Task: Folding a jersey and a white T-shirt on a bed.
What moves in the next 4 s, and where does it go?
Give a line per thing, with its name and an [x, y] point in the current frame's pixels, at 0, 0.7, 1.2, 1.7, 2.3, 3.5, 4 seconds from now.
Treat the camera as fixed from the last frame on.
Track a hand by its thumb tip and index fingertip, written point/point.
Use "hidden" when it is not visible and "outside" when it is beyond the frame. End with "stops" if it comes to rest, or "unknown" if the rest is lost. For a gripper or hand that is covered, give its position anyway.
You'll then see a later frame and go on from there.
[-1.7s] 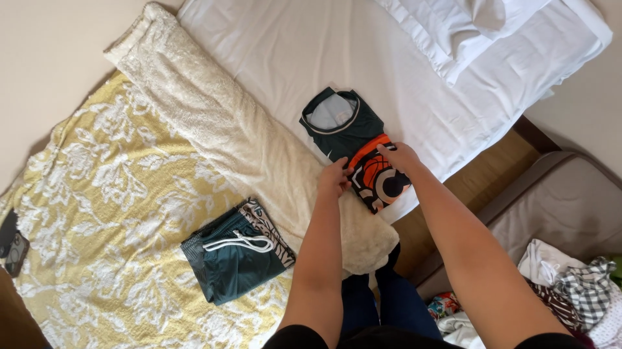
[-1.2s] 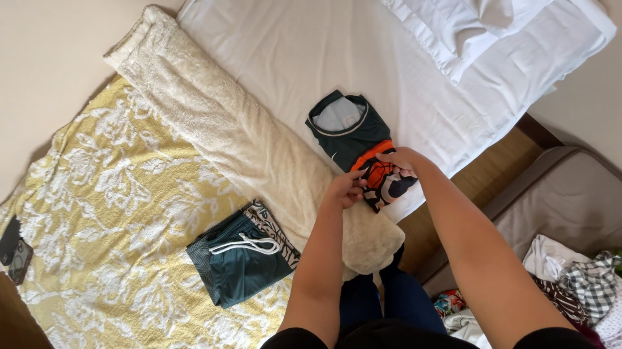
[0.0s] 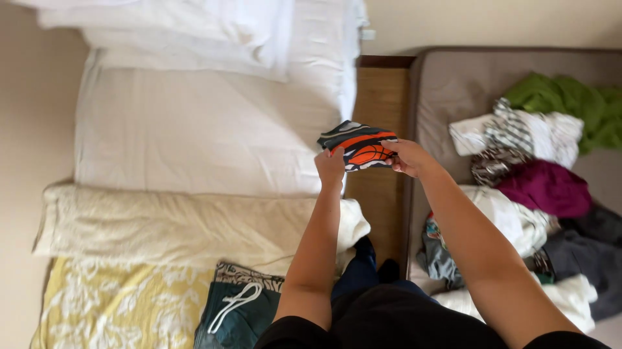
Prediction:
green jersey with orange basketball print: [360, 146] [515, 208] [544, 243] [578, 267] [596, 306] outside outside
left hand: [342, 148]/[340, 157] [500, 192]/[496, 193] [541, 215]/[530, 207] [571, 248]/[561, 243] [591, 287]/[582, 275] outside outside
right hand: [383, 142]/[384, 146] [540, 215]/[533, 220] [572, 259]/[563, 264] [601, 280]/[589, 284] outside/[617, 313] outside outside

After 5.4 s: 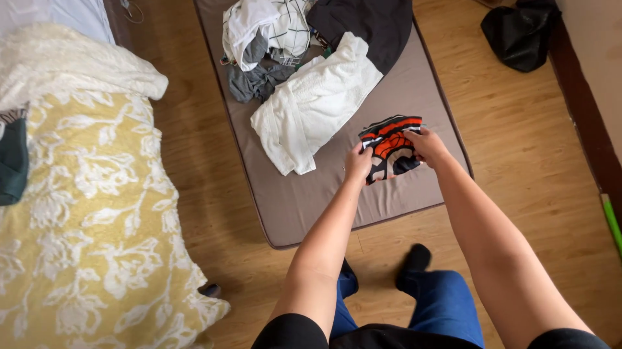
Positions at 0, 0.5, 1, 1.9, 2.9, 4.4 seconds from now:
green jersey with orange basketball print: [392, 145] [380, 110] [379, 136] [381, 161] stops
left hand: [371, 148]/[372, 144] [361, 125]/[359, 113] [359, 156]/[356, 144] [390, 136]/[384, 118] [389, 180]/[388, 159] [368, 238]/[365, 222]
right hand: [405, 132]/[408, 137] [394, 117]/[393, 111] [395, 150]/[396, 144] [392, 135]/[395, 118] [390, 173]/[395, 154] [397, 230]/[397, 207]

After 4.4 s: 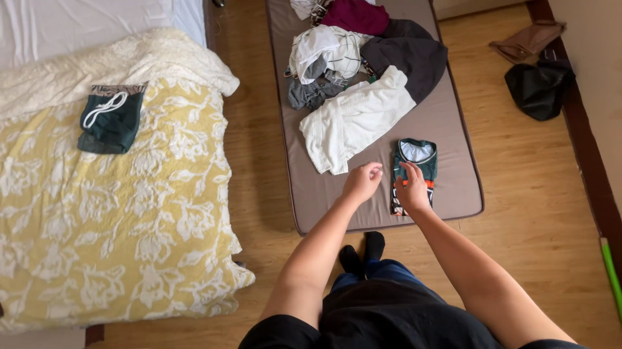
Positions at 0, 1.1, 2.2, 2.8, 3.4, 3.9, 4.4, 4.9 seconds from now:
white T-shirt: [313, 50] [313, 50] [313, 50] [313, 50] [313, 50] [313, 50] [308, 64] [302, 57]
left hand: [381, 173]/[381, 166] [281, 106]/[283, 107] [256, 63]/[259, 65] [240, 49]/[243, 52] [255, 38]/[259, 41] [272, 38]/[274, 41] [280, 51]/[282, 52] [276, 9]/[281, 12]
right hand: [399, 177]/[402, 162] [313, 115]/[313, 114] [272, 71]/[276, 72] [257, 62]/[262, 64] [270, 49]/[273, 54] [278, 39]/[282, 46] [283, 52]/[286, 53] [279, 24]/[289, 19]

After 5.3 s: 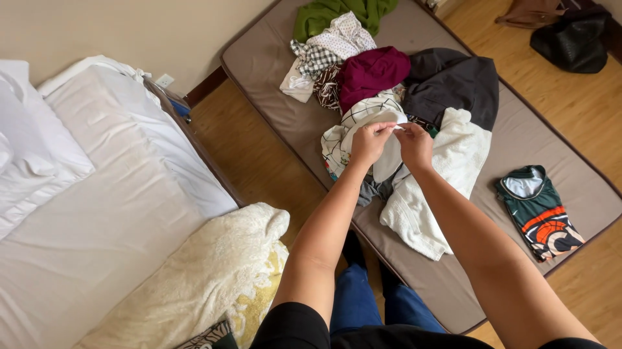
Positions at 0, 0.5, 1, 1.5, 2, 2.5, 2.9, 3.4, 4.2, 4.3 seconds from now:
white T-shirt: [384, 143] [392, 175] [398, 186] [413, 192] [348, 208] [280, 248] [273, 245] [287, 302] [284, 318] [293, 327]
left hand: [392, 128]/[394, 127] [402, 145]/[403, 130] [424, 148]/[422, 141] [424, 156]/[399, 117] [321, 195]/[320, 183] [221, 270]/[214, 254] [235, 279]/[211, 265] [248, 297]/[218, 272] outside outside
right hand: [397, 130]/[400, 126] [411, 138]/[411, 135] [426, 144]/[428, 142] [421, 141]/[418, 132] [345, 177]/[349, 167] [285, 195]/[287, 187] [249, 230]/[252, 224] [248, 282]/[248, 271] [289, 271]/[284, 260] [290, 279]/[288, 271]

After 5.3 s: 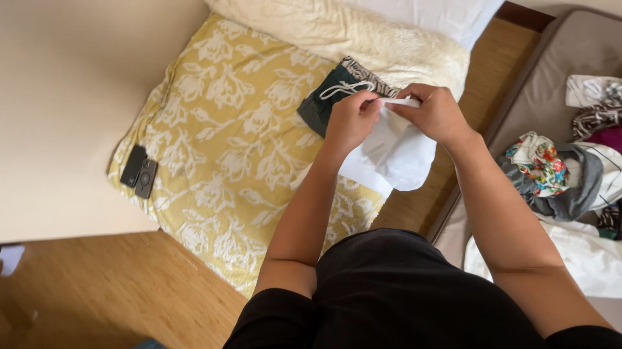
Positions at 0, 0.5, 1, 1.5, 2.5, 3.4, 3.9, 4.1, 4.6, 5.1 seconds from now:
white T-shirt: [394, 150] [389, 137] [399, 148] [419, 148] [425, 121] [415, 137] [452, 103] [474, 94] [440, 136] [458, 129]
left hand: [381, 102]/[380, 102] [348, 105]/[345, 107] [427, 104]/[425, 83] [449, 107]/[440, 94] [446, 57]/[440, 58] [455, 69]/[449, 69] [431, 89]/[426, 87] [427, 92]/[423, 89] [452, 88]/[455, 83] [439, 87]/[433, 86]
right hand: [394, 108]/[401, 101] [442, 107]/[454, 100] [433, 107]/[436, 96] [442, 106]/[448, 93] [454, 72]/[452, 66] [456, 66]/[457, 64] outside/[565, 3] outside [458, 91]/[469, 84] [511, 59]/[520, 66]

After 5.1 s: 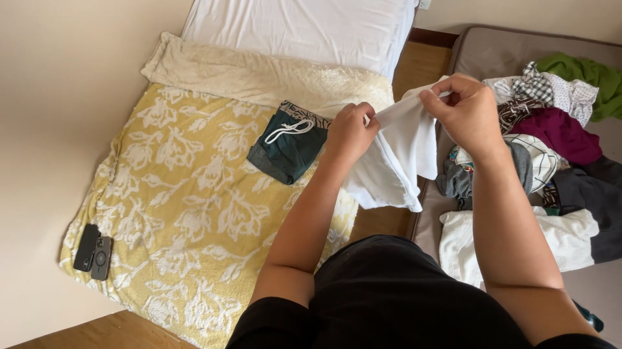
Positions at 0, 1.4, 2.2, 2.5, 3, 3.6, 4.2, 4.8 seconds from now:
white T-shirt: [397, 155] [412, 144] [398, 157] [388, 150] [387, 151] [399, 158] [403, 153] [405, 141]
left hand: [375, 121]/[370, 121] [415, 119]/[417, 126] [412, 103]/[409, 104] [386, 94]/[384, 97] [374, 98]/[374, 102] [405, 106]/[405, 99] [403, 101]/[403, 99] [398, 113]/[401, 101]
right hand: [423, 95]/[432, 99] [428, 86]/[423, 112] [404, 117]/[403, 113] [420, 111]/[417, 106] [428, 100]/[427, 97] [417, 103]/[415, 99] [417, 103]/[418, 99] [446, 80]/[444, 82]

